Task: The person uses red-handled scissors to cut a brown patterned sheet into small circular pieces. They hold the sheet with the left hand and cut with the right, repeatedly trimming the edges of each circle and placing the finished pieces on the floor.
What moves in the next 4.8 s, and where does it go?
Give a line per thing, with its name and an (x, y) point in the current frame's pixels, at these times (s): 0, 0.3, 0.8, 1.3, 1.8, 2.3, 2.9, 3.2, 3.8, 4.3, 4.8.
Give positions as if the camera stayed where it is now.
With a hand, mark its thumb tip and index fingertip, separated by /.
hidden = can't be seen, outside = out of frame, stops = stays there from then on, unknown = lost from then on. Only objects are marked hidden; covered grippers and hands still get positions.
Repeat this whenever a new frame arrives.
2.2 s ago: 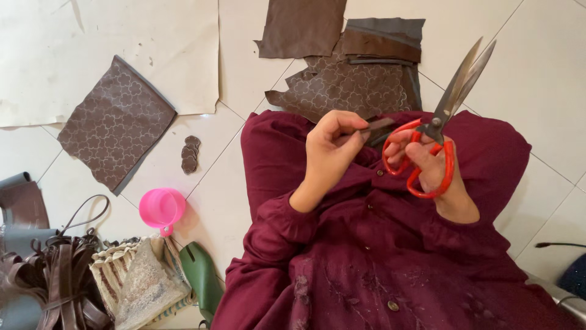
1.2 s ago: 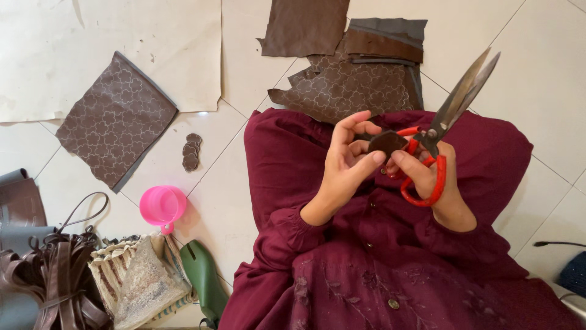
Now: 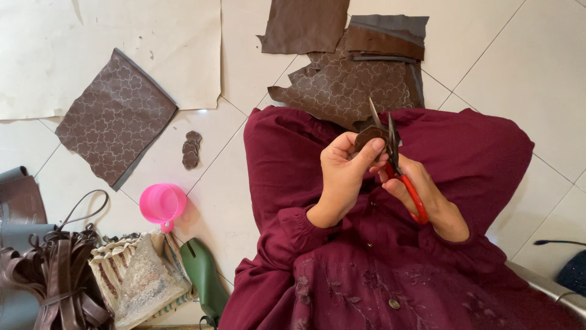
red-handled scissors: (393, 156) (395, 156) (398, 147) (400, 145) (404, 143) (400, 143) (406, 144) (411, 146) (408, 142) (409, 141) (414, 136)
small brown flower-outlined leather piece: (371, 139) (371, 138) (373, 130) (374, 128) (377, 126) (378, 125) (383, 127) (386, 127) (381, 125) (382, 123) (386, 122)
left hand: (375, 142)/(373, 144) (375, 141)/(373, 143) (379, 133)/(376, 135) (381, 132)/(377, 134) (385, 130)/(380, 133) (386, 128)/(380, 130) (390, 129)/(385, 132) (389, 129)/(390, 130) (386, 126)/(384, 132) (388, 125)/(384, 130) (392, 123)/(387, 129)
right hand: (390, 186)/(375, 167) (401, 183)/(381, 170) (404, 176)/(397, 176) (408, 176)/(402, 172) (416, 172)/(410, 177) (415, 168)/(395, 173) (421, 169)/(402, 176) (427, 168)/(411, 177) (428, 166)/(407, 172) (427, 162)/(415, 173) (443, 161)/(408, 167)

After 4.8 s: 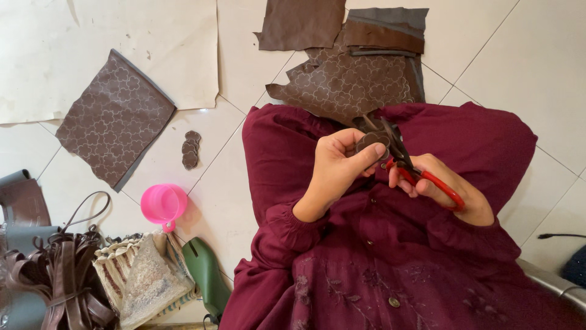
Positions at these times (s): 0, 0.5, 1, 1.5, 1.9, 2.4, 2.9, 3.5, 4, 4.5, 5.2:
small brown flower-outlined leather piece: (373, 143) (373, 142) (368, 138) (363, 136) (360, 135) (363, 133) (362, 132) (367, 135) (375, 133) stops
left hand: (379, 145)/(375, 150) (380, 144)/(375, 149) (374, 141)/(371, 143) (376, 140)/(375, 139) (374, 141)/(373, 139) (376, 142)/(374, 140) (376, 137)/(372, 141) (380, 137)/(374, 145) (385, 134)/(380, 143) (389, 131)/(384, 141) (389, 135)/(386, 143)
right hand: (430, 188)/(398, 186) (425, 181)/(403, 185) (423, 178)/(406, 186) (414, 184)/(395, 186) (412, 183)/(398, 188) (416, 183)/(398, 187) (417, 184)/(401, 187) (420, 178)/(406, 189) stops

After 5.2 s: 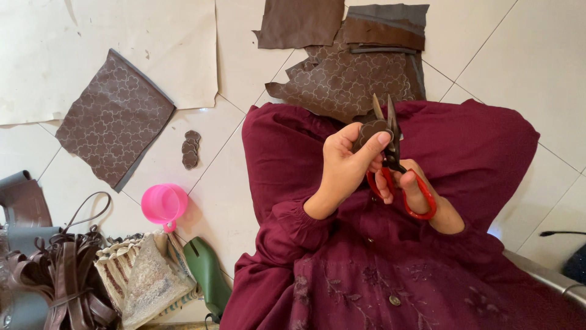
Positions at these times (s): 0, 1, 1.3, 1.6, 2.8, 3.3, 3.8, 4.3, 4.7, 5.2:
red-handled scissors: (392, 156) (404, 143) (410, 129) (418, 121) (387, 138) (376, 145) stops
small brown flower-outlined leather piece: (374, 134) (361, 124) (369, 119) (385, 125) (360, 114) (355, 118) (354, 120) (354, 120) (353, 121) (351, 124)
left hand: (384, 135)/(381, 143) (366, 129)/(368, 132) (359, 120)/(372, 120) (378, 130)/(394, 122) (359, 119)/(351, 114) (356, 124)/(347, 122) (357, 126)/(346, 125) stops
right hand: (415, 178)/(383, 189) (419, 158)/(399, 176) (395, 149)/(390, 150) (394, 140)/(393, 135) (385, 154)/(369, 150) (375, 162)/(357, 155) (377, 163)/(358, 162) (383, 163)/(363, 167) (386, 163)/(369, 172) (387, 170)/(364, 164)

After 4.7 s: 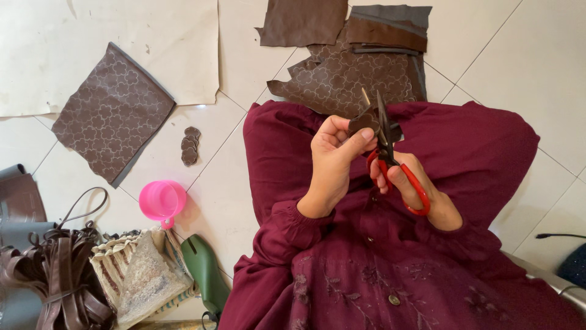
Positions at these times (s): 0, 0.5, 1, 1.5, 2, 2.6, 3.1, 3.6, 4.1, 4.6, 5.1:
red-handled scissors: (385, 151) (386, 151) (384, 154) (386, 154) (388, 153) (391, 150) (392, 151) (395, 151) (408, 140) (460, 116) (455, 107)
small brown flower-outlined leather piece: (363, 124) (361, 127) (362, 134) (365, 135) (369, 133) (369, 134) (365, 135) (364, 134) (358, 128) (200, 115) (181, 147)
left hand: (365, 131)/(356, 128) (363, 131)/(356, 126) (365, 141)/(363, 133) (369, 140)/(367, 134) (372, 139)/(370, 133) (367, 135)/(369, 131) (365, 135)/(366, 133) (364, 134)/(365, 130) (345, 125)/(354, 119) (200, 110)/(193, 102) (299, 101)/(287, 75)
right hand: (397, 169)/(377, 176) (398, 176)/(372, 168) (393, 178)/(364, 164) (400, 179)/(372, 172) (401, 176)/(373, 170) (404, 175)/(382, 174) (408, 175)/(391, 175) (407, 174)/(398, 178) (412, 155)/(396, 161) (473, 128)/(436, 142) (453, 120)/(433, 135)

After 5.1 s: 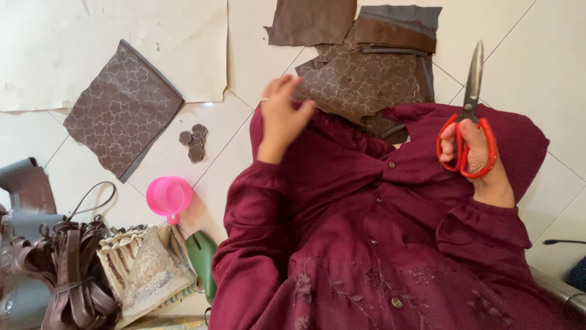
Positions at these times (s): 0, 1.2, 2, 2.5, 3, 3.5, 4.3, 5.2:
red-handled scissors: (470, 108) (492, 101) (403, 174) (383, 174) (383, 173) (384, 172) (386, 170) (388, 169)
jagged brown flower-patterned leather sheet: (354, 81) (416, 98) (347, 111) (354, 119) (352, 121) (348, 118) stops
left hand: (312, 100)/(301, 73) (365, 144)/(383, 144) (355, 157)/(358, 148) (369, 160)/(369, 152) (367, 164)/(370, 156) (371, 166)/(373, 164) stops
right hand: (468, 121)/(446, 136) (433, 135)/(436, 106) (402, 206)/(384, 183) (390, 215)/(366, 186) (393, 212)/(371, 189) (394, 211)/(372, 190) (405, 202)/(381, 190) (405, 200)/(379, 190)

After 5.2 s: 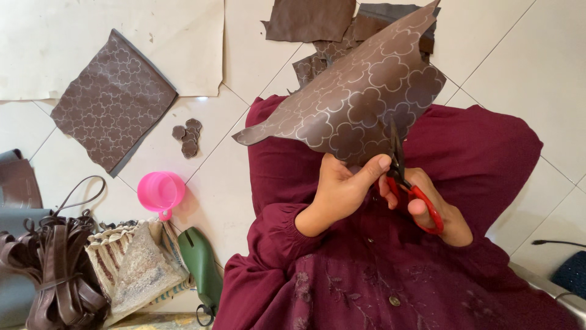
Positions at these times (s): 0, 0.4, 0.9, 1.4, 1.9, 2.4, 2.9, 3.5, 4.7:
red-handled scissors: (397, 167) (401, 169) (407, 167) (409, 165) (413, 163) (412, 158) (412, 157) (413, 159) (405, 159)
jagged brown flower-patterned leather sheet: (362, 100) (371, 103) (377, 99) (376, 98) (385, 92) (384, 88) (380, 92) (389, 92) (390, 87)
left hand: (384, 160)/(386, 160) (389, 160)/(389, 162) (394, 162)/(394, 166) (395, 162)/(397, 163) (399, 159)/(401, 157) (399, 155)/(399, 152) (393, 157)/(393, 152) (394, 159)/(391, 156) (384, 157)/(388, 142)
right hand: (420, 203)/(386, 191) (434, 205)/(381, 188) (438, 203)/(395, 184) (434, 202)/(394, 187) (449, 198)/(400, 179) (458, 191)/(412, 187) (456, 187)/(419, 185) (462, 191)/(399, 174) (447, 190)/(410, 190)

